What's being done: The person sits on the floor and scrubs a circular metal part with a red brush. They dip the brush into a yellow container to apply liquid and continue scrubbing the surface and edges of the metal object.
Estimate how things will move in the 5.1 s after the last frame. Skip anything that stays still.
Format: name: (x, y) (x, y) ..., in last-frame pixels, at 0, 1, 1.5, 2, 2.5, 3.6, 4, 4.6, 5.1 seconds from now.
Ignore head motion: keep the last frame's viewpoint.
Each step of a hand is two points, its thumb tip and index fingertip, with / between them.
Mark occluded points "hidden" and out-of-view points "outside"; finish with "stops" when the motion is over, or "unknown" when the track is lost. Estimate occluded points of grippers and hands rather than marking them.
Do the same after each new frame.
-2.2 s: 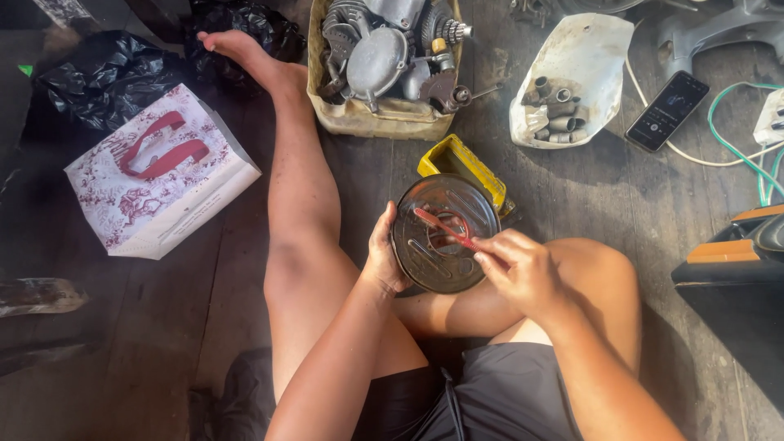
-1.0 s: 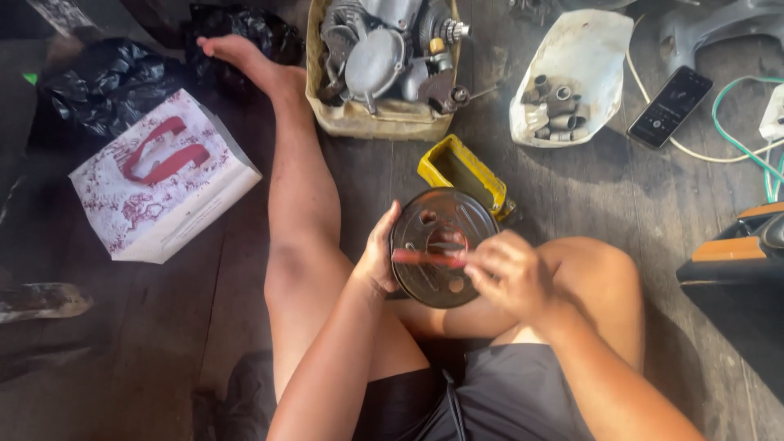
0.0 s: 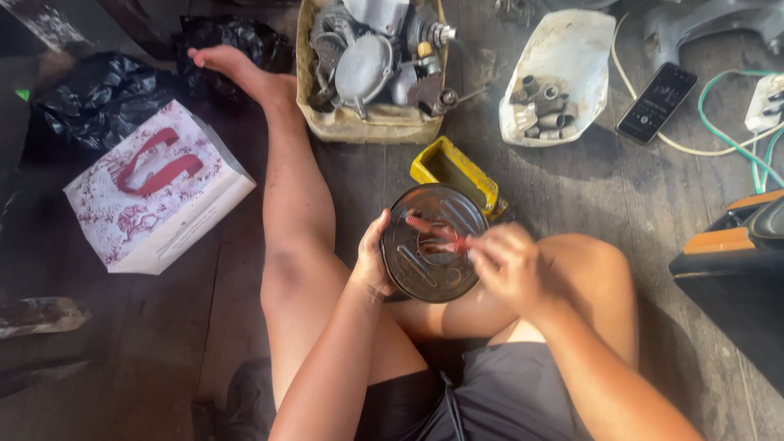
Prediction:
round dark metal plate with holes: (435, 243) (435, 218) (436, 216) (422, 205) (407, 195) (394, 192) (387, 181) (378, 186) (378, 187)
red toothbrush: (451, 239) (473, 198) (439, 234) (459, 213) (444, 239) (437, 242) (419, 249) (429, 249) (421, 259)
left hand: (383, 205)/(423, 209) (389, 204)/(414, 192) (387, 208)/(414, 203) (363, 200)/(398, 187) (358, 206)/(383, 189) (346, 205)/(374, 190) (360, 215)/(363, 200) (340, 208)/(345, 185) (339, 209)/(349, 188)
right hand: (470, 253)/(469, 248) (490, 217)/(489, 211) (459, 249)/(456, 244) (475, 231)/(473, 224) (456, 250)/(454, 249) (456, 257)/(452, 254) (435, 264)/(435, 265) (452, 266)/(450, 263) (437, 274)/(430, 270)

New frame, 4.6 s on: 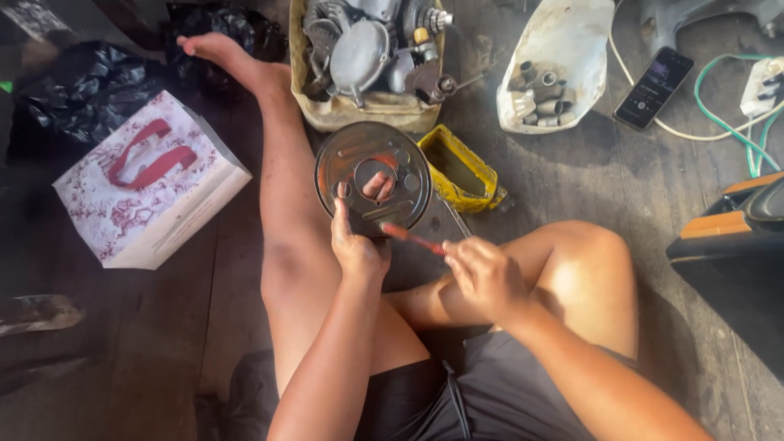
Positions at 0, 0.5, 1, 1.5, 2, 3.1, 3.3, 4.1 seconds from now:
round dark metal plate with holes: (372, 180) (373, 181) (373, 186) (375, 187) (381, 184) (393, 194) (399, 197) (417, 212)
red toothbrush: (425, 243) (417, 253) (423, 244) (449, 217) (450, 217) (458, 211) (464, 219) (481, 208)
left hand: (335, 202)/(339, 179) (334, 204)/(343, 183) (335, 206)/(345, 185) (328, 204)/(348, 187) (334, 202)/(356, 194) (344, 192)/(368, 192) (354, 192)/(371, 188) (378, 195)/(394, 191)
right hand: (448, 259)/(447, 256) (434, 267)/(427, 263) (435, 266)/(434, 256) (464, 237)/(465, 231) (471, 230)/(468, 229) (477, 225)/(472, 223) (479, 232)/(476, 229) (500, 219)/(496, 214)

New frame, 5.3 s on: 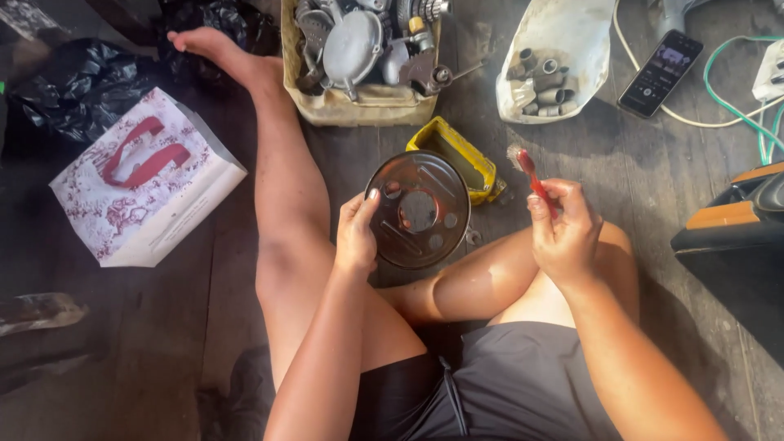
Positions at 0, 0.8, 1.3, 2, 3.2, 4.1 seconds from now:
round dark metal plate with holes: (416, 209) (418, 178) (394, 182) (394, 178) (402, 195) (418, 137)
red toothbrush: (539, 187) (498, 193) (436, 243) (460, 208) (446, 238) (490, 174)
left hand: (383, 186)/(395, 201) (364, 198)/(388, 201) (343, 201)/(372, 198) (341, 194)/(376, 193) (366, 205)/(380, 200) (378, 153)/(392, 147)
right hand: (532, 194)/(538, 187) (468, 211)/(473, 212) (456, 255)/(449, 250) (479, 221)/(477, 220) (466, 250)/(460, 242) (509, 190)/(506, 178)

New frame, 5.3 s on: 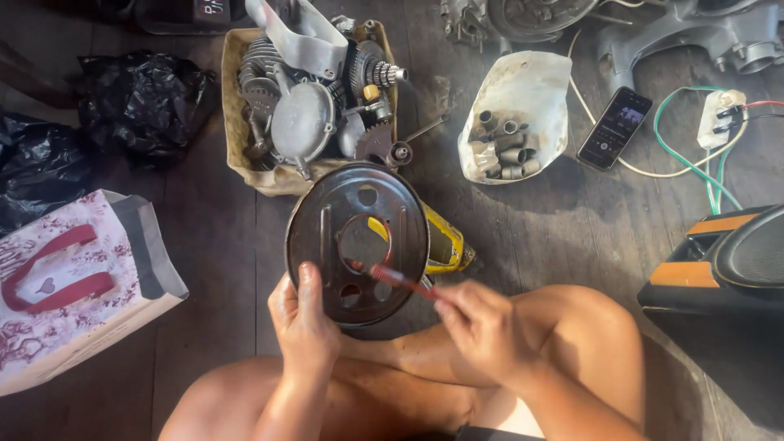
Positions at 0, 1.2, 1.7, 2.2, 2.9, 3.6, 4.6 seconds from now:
round dark metal plate with holes: (358, 244) (342, 238) (345, 234) (343, 244) (357, 247) (346, 258) (352, 248)
red toothbrush: (419, 288) (416, 304) (422, 287) (448, 243) (425, 283) (421, 307) (454, 241)
left hand: (309, 268)/(333, 262) (231, 257)/(289, 258) (231, 253)/(284, 259) (233, 253)/(292, 252) (263, 241)/(310, 240) (252, 243)/(312, 240) (261, 249)/(318, 247)
right hand: (441, 308)/(435, 293) (442, 309)/(438, 307) (451, 291)/(444, 283) (470, 258)/(463, 251) (448, 286)/(443, 280) (443, 308)/(436, 304) (473, 259)/(469, 253)

